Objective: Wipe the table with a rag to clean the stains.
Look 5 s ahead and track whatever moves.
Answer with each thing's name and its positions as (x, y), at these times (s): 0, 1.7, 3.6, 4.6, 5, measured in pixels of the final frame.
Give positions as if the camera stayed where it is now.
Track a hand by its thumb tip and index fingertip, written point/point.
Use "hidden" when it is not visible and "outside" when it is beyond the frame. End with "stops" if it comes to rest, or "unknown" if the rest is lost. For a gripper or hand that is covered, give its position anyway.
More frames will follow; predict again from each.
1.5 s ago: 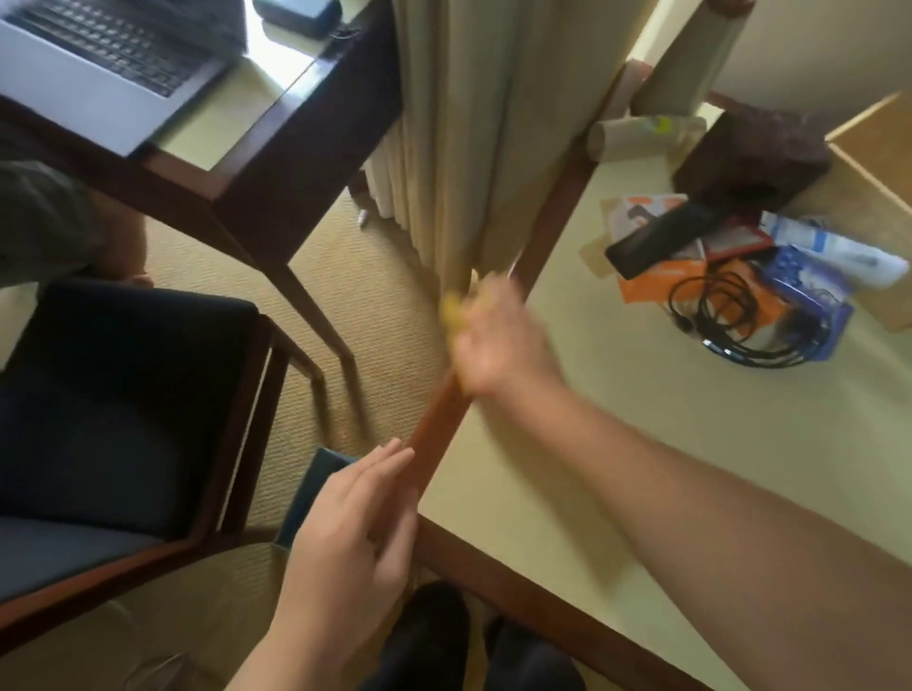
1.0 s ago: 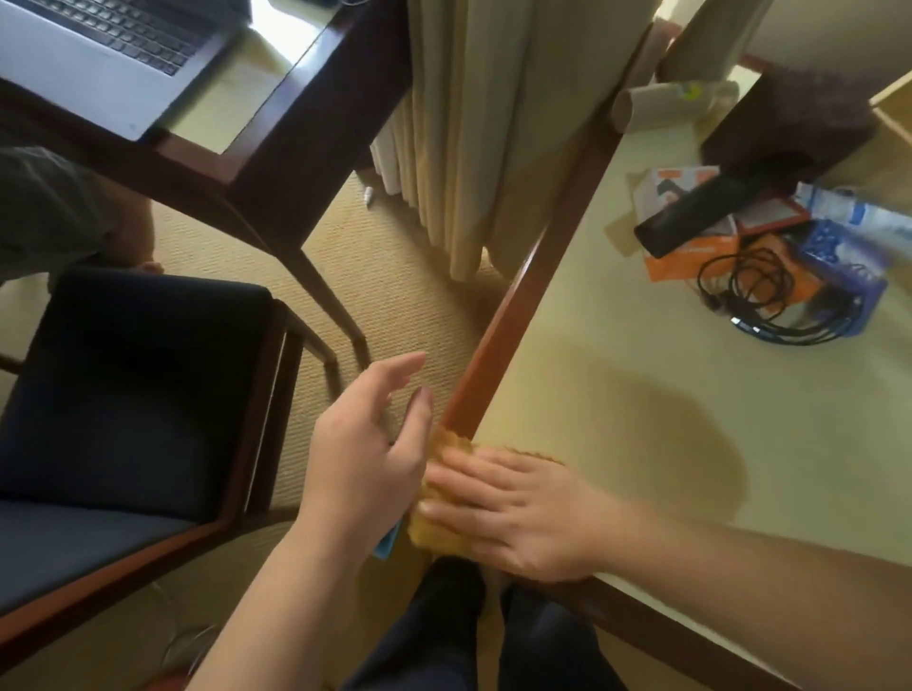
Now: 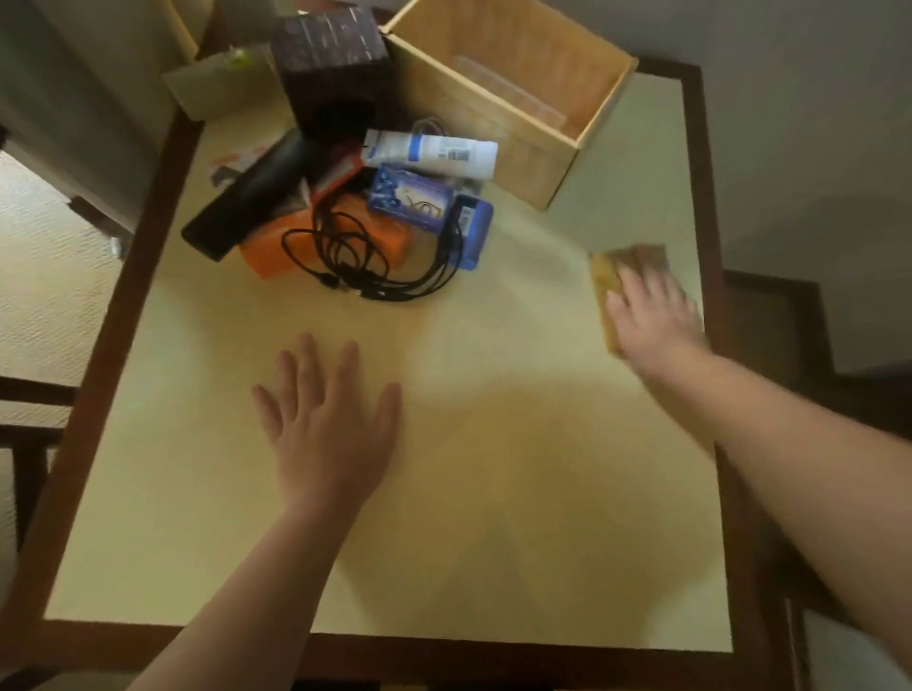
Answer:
yellow rag: (627, 285) (673, 454) (148, 521) (638, 266) (623, 338)
left hand: (392, 386)/(347, 345) (391, 390)/(348, 347) outside (394, 385)/(351, 351) (393, 387)/(351, 354)
right hand: (594, 311)/(590, 266) (622, 470)/(652, 416) (169, 539)/(135, 522) (620, 272)/(630, 235) (624, 337)/(605, 341)

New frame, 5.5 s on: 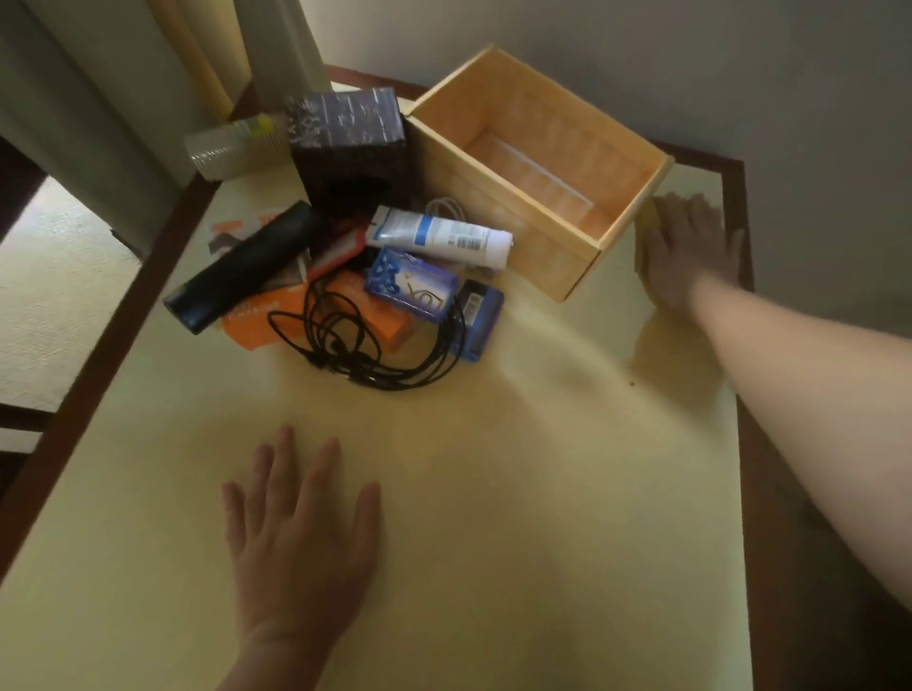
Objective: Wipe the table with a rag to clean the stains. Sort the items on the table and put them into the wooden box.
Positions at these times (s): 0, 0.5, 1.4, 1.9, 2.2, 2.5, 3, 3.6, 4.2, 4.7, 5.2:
wooden box: (530, 174) (530, 174) (618, 96) (376, 552) (357, 548) (345, 556) (329, 562) (318, 586) (304, 577) (283, 578) (306, 580)
black remote control: (245, 266) (245, 266) (245, 266) (245, 266) (245, 266) (245, 266) (228, 274) (131, 366) (244, 399) stops
orange and white charger package: (259, 289) (259, 289) (259, 289) (259, 289) (259, 289) (259, 289) (259, 289) (259, 289) (212, 252) (170, 176) (320, 526)
left hand: (366, 495)/(323, 448) (303, 434)/(291, 403) (420, 29)/(428, 56) (146, 603)/(175, 582) (147, 597)/(176, 565) (160, 568)/(154, 503) (190, 524)/(186, 434) (160, 536)/(181, 478) (176, 526)/(184, 490) (165, 527)/(200, 501) (112, 521)/(194, 506)
right hand: (659, 228)/(675, 198) (685, 235)/(672, 247) (740, 177)/(739, 211) (497, 591)/(530, 521) (477, 588)/(512, 530) (463, 477)/(545, 419) (202, 313)/(121, 217) (30, 399)/(23, 337) (60, 276)/(132, 227) (62, 206)/(181, 98) (152, 601)/(348, 480)

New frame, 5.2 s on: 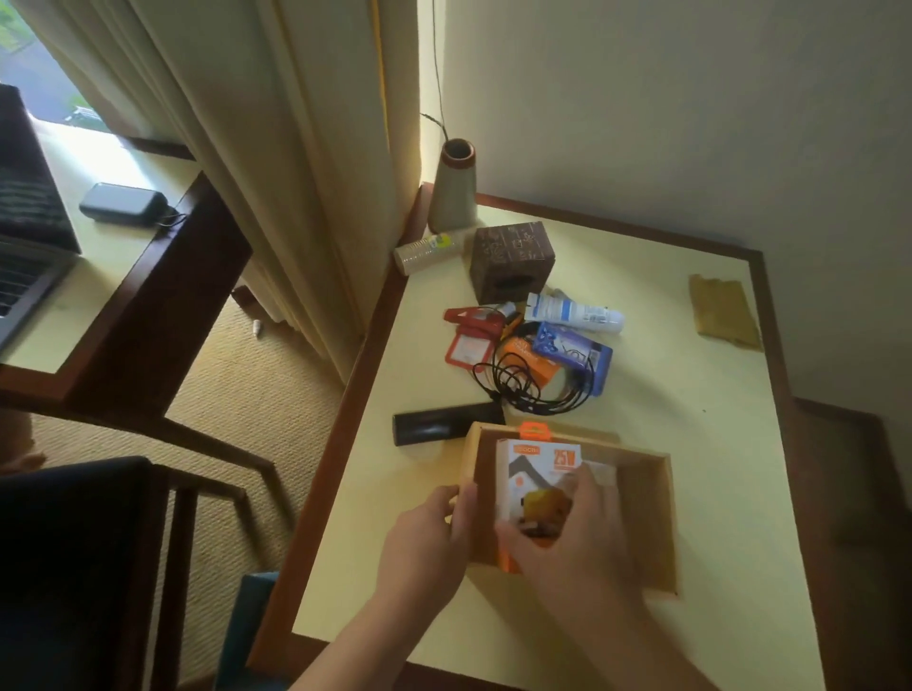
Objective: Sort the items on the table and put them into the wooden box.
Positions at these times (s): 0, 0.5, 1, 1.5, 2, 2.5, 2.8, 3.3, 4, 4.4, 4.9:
orange and white charger package: (539, 496) (497, 502) (499, 531) (499, 521) stops
orange and white charger package: (530, 356) (530, 356) (530, 356) (530, 356) (530, 356) (530, 356) (530, 356) (530, 356) (538, 345) (552, 318) (627, 408)
blue Lux soap bar: (566, 348) (566, 348) (566, 348) (562, 341) (615, 423) (609, 418) stops
white cream tube: (574, 313) (574, 313) (574, 313) (574, 313) (574, 313) (577, 309) (644, 352) (649, 358) stops
coiled black cable: (532, 379) (532, 379) (532, 379) (532, 379) (532, 379) (532, 379) (532, 379) (534, 376) (550, 403) stops
left hand: (472, 477)/(469, 481) (469, 490)/(466, 495) (512, 437)/(476, 396) (505, 436)/(498, 434) stops
right hand: (494, 520)/(574, 461) (473, 520)/(530, 465) (502, 507)/(509, 480) (550, 353)/(560, 325) (613, 432)/(612, 419) (589, 326)/(589, 314) (642, 371)/(653, 369) (565, 348)/(569, 335) (549, 308)/(580, 298) (533, 299)/(591, 294) (587, 425)/(699, 339)

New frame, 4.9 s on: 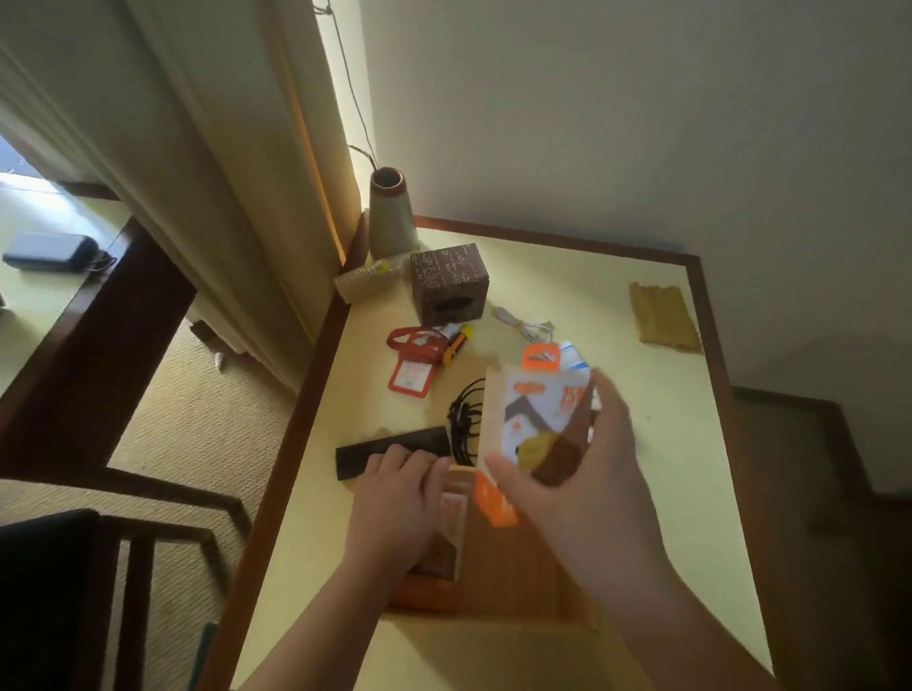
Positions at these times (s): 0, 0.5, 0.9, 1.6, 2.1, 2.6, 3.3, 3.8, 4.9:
orange and white charger package: (533, 435) (502, 552) (494, 548) (495, 548) (488, 551) (493, 556) stops
white cream tube: (573, 359) (573, 359) (573, 359) (573, 359) (573, 359) (573, 359) (604, 382) (555, 543) (546, 574)
right hand: (488, 457)/(595, 361) (463, 535)/(525, 494) (459, 537)/(529, 488) (467, 553)/(539, 487) (463, 546)/(522, 488) (535, 455)/(540, 467) (602, 380)/(600, 385) (552, 554)/(564, 530) (556, 558)/(553, 561)

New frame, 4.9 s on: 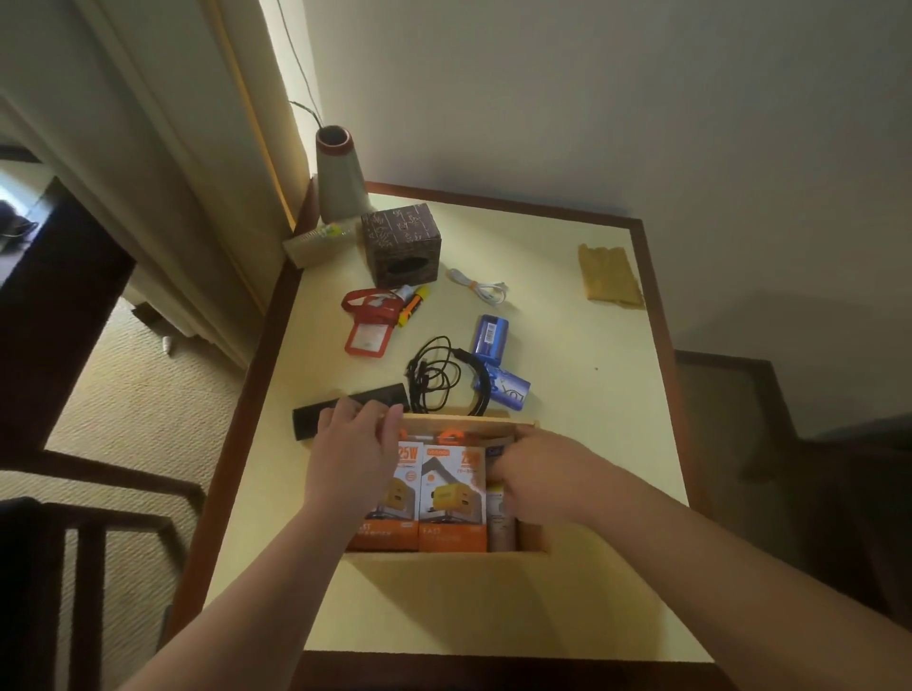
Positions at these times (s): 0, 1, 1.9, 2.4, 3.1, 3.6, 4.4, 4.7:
white cream tube: (500, 506) (481, 473) stops
yellow and black glue stick: (412, 305) (408, 311) (498, 355) (494, 446) (487, 455) stops
small white bottle: (403, 293) (403, 293) (403, 293) (403, 293) (403, 293) (405, 297) (495, 504) (491, 503)
right hand: (510, 491)/(508, 496) (427, 313)/(398, 293) (508, 368)/(490, 340) (472, 471)/(471, 454) (442, 316)/(429, 312) (422, 308)/(420, 301) (481, 504)/(501, 498) (477, 495)/(476, 468)

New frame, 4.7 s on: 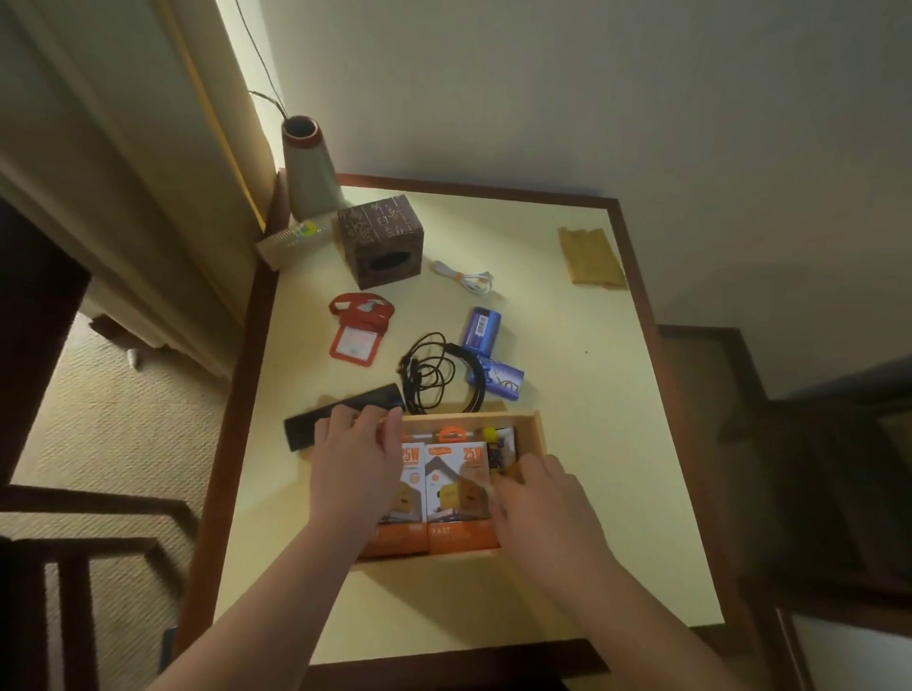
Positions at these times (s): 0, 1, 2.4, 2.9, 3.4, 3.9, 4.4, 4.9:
blue Lux soap bar: (497, 378) (497, 378) (491, 473) (495, 450) (510, 451) stops
blue Lux soap bar: (480, 331) (480, 331) (480, 331) (480, 331) (482, 332) (509, 353) (496, 502) (503, 522)
small white bottle: (500, 499) (502, 511) hidden (506, 527) (506, 527) (506, 527) hidden hidden
right hand: (486, 492)/(482, 464) (496, 490)/(493, 480) (470, 496)/(514, 454) (496, 477)/(480, 440) (463, 320)/(498, 301) (522, 345)/(491, 344) (484, 488)/(477, 450) (489, 514)/(473, 478)

